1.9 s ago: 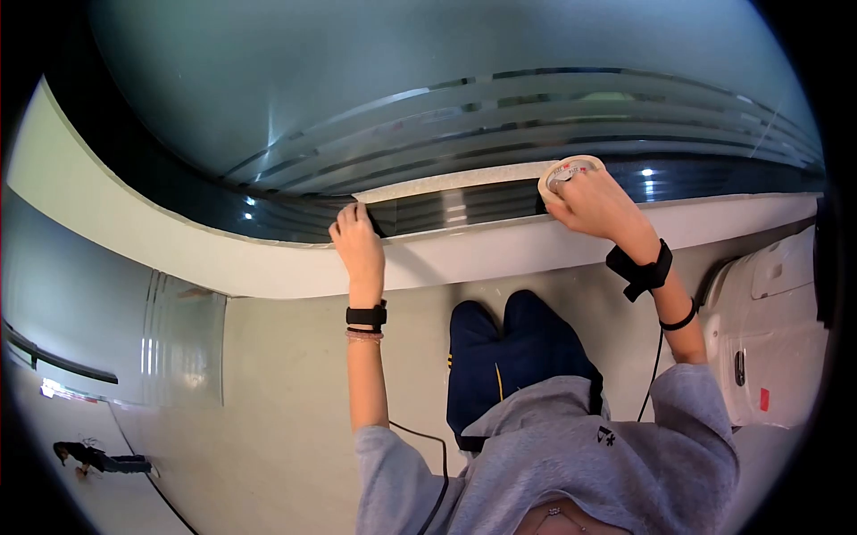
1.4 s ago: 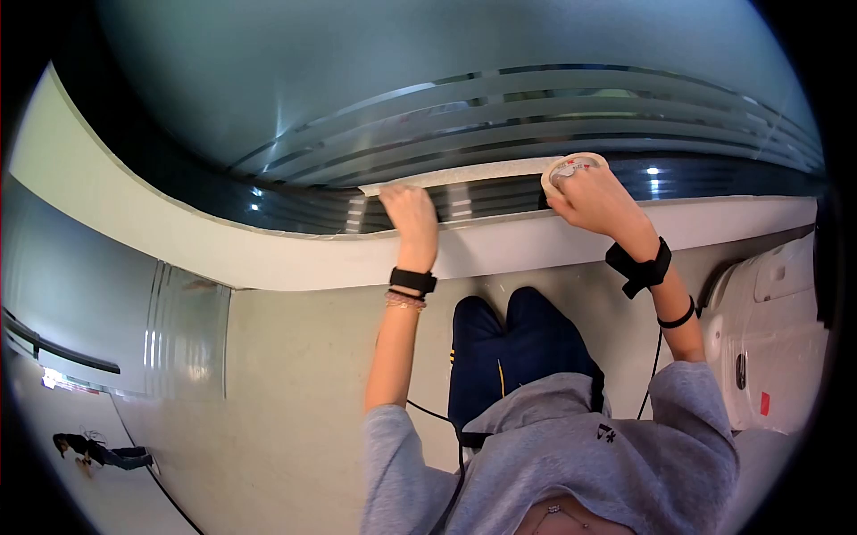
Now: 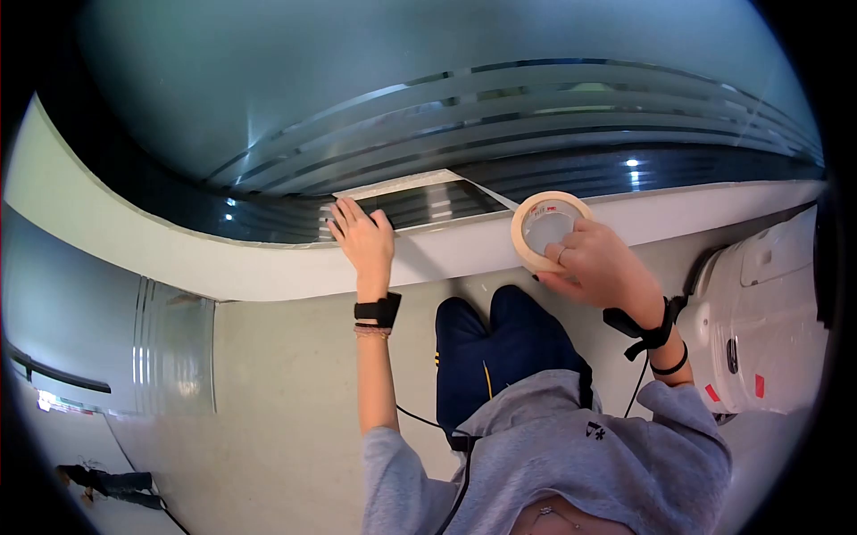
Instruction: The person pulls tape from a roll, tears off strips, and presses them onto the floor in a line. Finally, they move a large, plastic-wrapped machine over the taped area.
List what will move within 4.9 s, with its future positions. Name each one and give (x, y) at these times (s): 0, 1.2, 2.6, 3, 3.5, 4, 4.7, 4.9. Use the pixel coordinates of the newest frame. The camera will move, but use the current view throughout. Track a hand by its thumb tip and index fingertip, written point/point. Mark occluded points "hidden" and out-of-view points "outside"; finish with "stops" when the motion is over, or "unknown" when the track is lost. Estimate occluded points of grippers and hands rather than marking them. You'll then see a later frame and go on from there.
masking tape roll: (552, 231) (643, 246) (624, 351) (553, 399) (555, 430) (608, 387) (643, 328) (610, 361)
strip of masking tape: (428, 178) (487, 218) (572, 349) (542, 403) (534, 409) (577, 368) (537, 362) (538, 324)
left hand: (376, 207)/(348, 192) (371, 229)/(375, 213) (573, 351)/(579, 327) (566, 382)/(556, 378) (548, 432)/(542, 428) (591, 415)/(592, 409) (516, 372)/(512, 338) (495, 336)/(468, 295)
right hand: (549, 274)/(563, 259) (636, 281)/(650, 276) (628, 381)/(633, 356) (558, 388)/(553, 394) (562, 428)/(557, 431) (609, 406)/(607, 403) (634, 332)/(633, 336) (600, 367)/(606, 363)

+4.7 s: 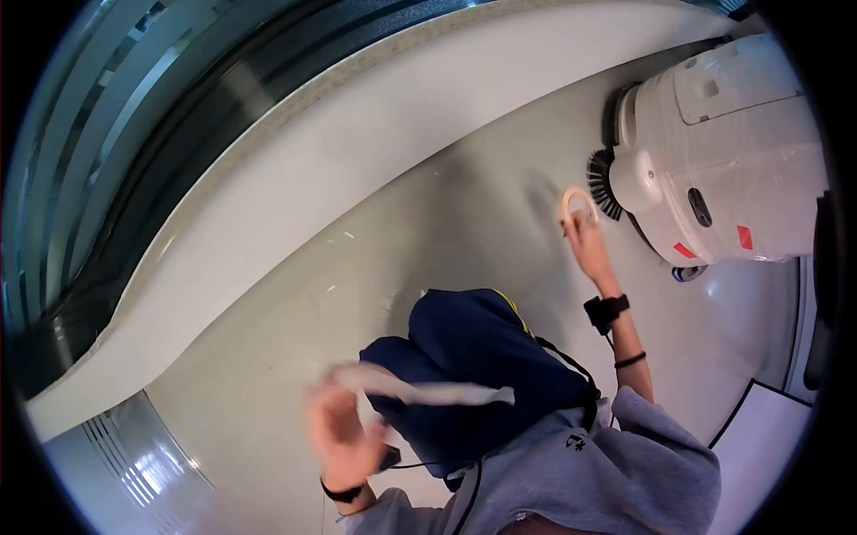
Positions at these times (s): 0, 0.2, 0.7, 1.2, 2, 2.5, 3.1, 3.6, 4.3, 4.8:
masking tape roll: (578, 209) (547, 255) (547, 261) stops
strip of masking tape: (422, 392) (397, 314) (472, 310) (102, 367) (205, 268) (196, 258) (208, 216) (210, 210) (218, 202) (215, 204)
left hand: (392, 423)/(351, 375) (310, 396)/(240, 330) (378, 399)/(265, 324) unknown
right hand: (570, 219)/(570, 223) (537, 268)/(543, 260) (502, 283)/(494, 210) (421, 141)/(364, 119) (350, 146)/(343, 139) (374, 109)/(377, 88) (365, 87)/(369, 76) stops

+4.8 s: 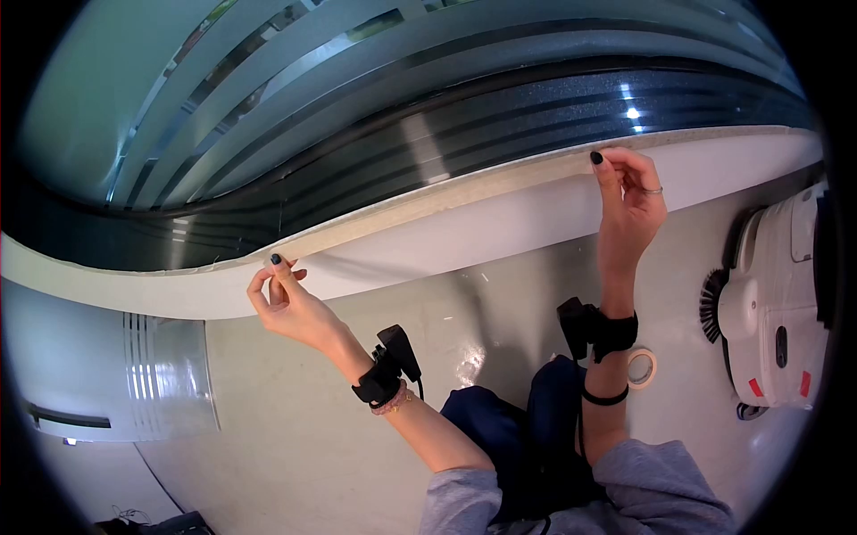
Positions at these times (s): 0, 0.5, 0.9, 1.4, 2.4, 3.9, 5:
strip of masking tape: (435, 201) (440, 198) (444, 195) (429, 195) (420, 194) (501, 349) (494, 305)
left hand: (274, 256)/(276, 264) (277, 251)/(279, 261) (282, 250)/(284, 259) (270, 250)/(272, 260) (274, 243)/(281, 243) (407, 367)/(404, 367) (422, 326)/(422, 327)
right hand: (598, 156)/(603, 149) (597, 158)/(603, 151) (601, 160)/(607, 160) (610, 152)/(614, 147) (601, 153)/(603, 150) (600, 316)/(603, 314) (568, 272)/(571, 271)

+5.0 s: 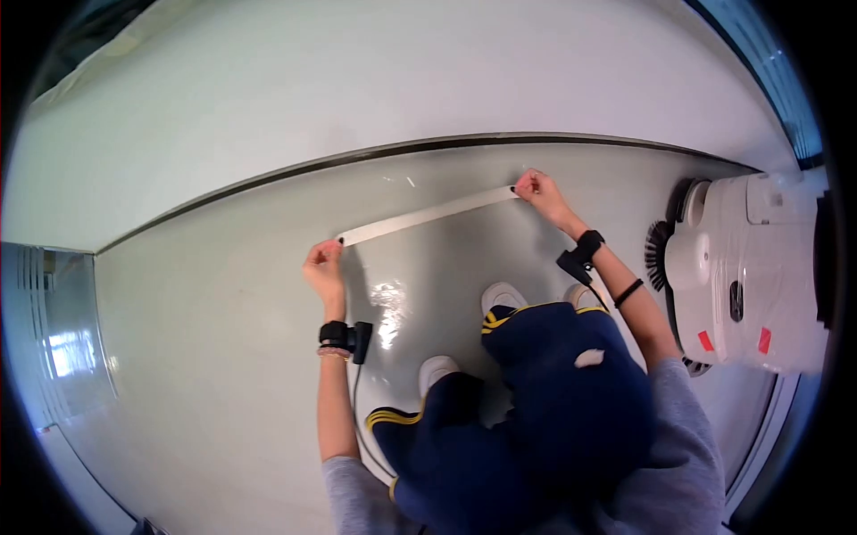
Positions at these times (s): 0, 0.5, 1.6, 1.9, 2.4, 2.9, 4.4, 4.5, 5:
strip of masking tape: (428, 214) (419, 205) hidden hidden hidden hidden (474, 187) (477, 187) (483, 190)
left hand: (335, 239)/(334, 241) (333, 241)/(329, 244) (349, 171)/(335, 171) (347, 170)/(330, 169) (347, 172)/(329, 175) (358, 170)/(348, 171) (479, 241)/(479, 239) (482, 250)/(484, 244) (493, 262)/(496, 252)
right hand: (518, 185)/(522, 185) (496, 171)/(499, 169) (500, 150)/(504, 152) (499, 147)/(508, 150) (477, 158)/(482, 143) (438, 173)/(425, 156) (522, 212)/(513, 204) (514, 208)/(503, 203) (504, 208)/(493, 203)

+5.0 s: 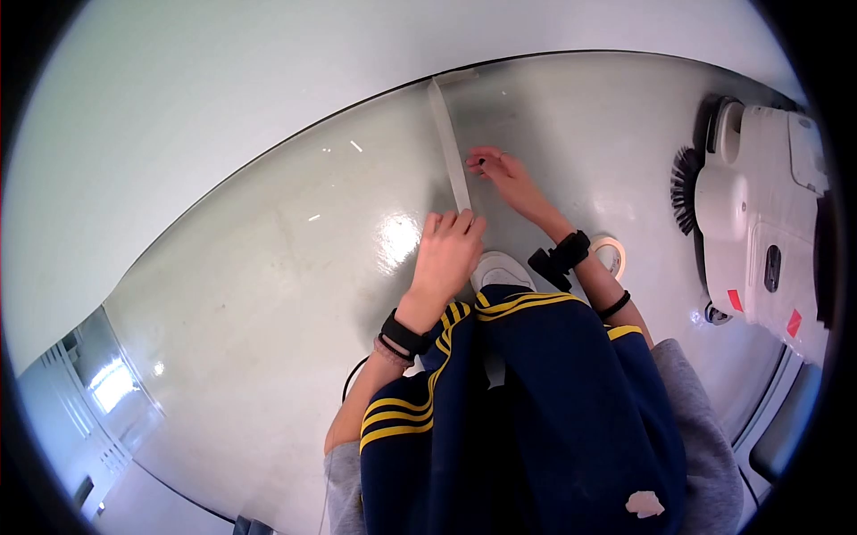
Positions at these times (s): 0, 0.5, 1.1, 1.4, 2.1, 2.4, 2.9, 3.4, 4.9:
strip of masking tape: (449, 144) (479, 167) (487, 182) (505, 187) (479, 204) (408, 188) (345, 171) (316, 180) (327, 187)
left hand: (474, 238)/(476, 226) (491, 272)/(492, 263) (490, 299)/(493, 287) (488, 302)/(490, 290) (411, 281)/(401, 284) (323, 248)/(318, 261) (297, 224)/(284, 243) (275, 238)/(279, 255) (290, 247)/(277, 268)
right hand: (484, 157)/(471, 149) (487, 128)/(475, 126) (482, 129)/(475, 135) (511, 114)/(493, 116) (545, 125)/(535, 114) (499, 118)/(494, 115) (404, 104)/(405, 100) (379, 90)/(382, 86) (379, 103)/(386, 85)

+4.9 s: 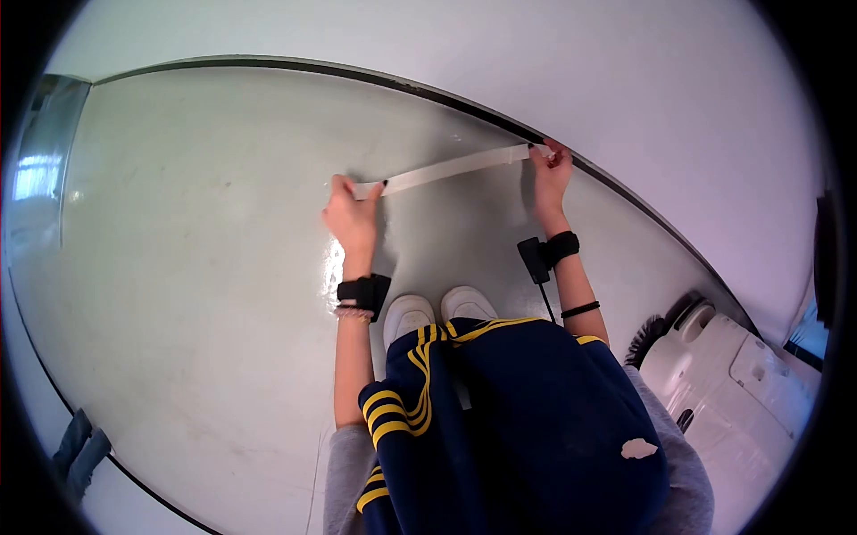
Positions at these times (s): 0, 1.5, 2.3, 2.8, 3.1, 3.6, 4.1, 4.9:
strip of masking tape: (453, 166) (398, 161) (438, 163) (438, 160) (437, 163) (429, 150) (409, 152) (407, 153)
left hand: (379, 182)/(352, 189) (318, 181)/(312, 194) (356, 181)/(339, 187) (359, 181)/(341, 186) (356, 183)/(341, 189) (331, 179)/(323, 191) (335, 187)/(327, 198) (337, 192)/(330, 201)
right hand: (531, 146)/(543, 139) (475, 135)/(485, 137) (520, 146)/(528, 142) (481, 171)/(486, 146) (521, 148)/(527, 143) (522, 126)/(524, 124) (465, 121)/(491, 112) (468, 115)/(492, 107)

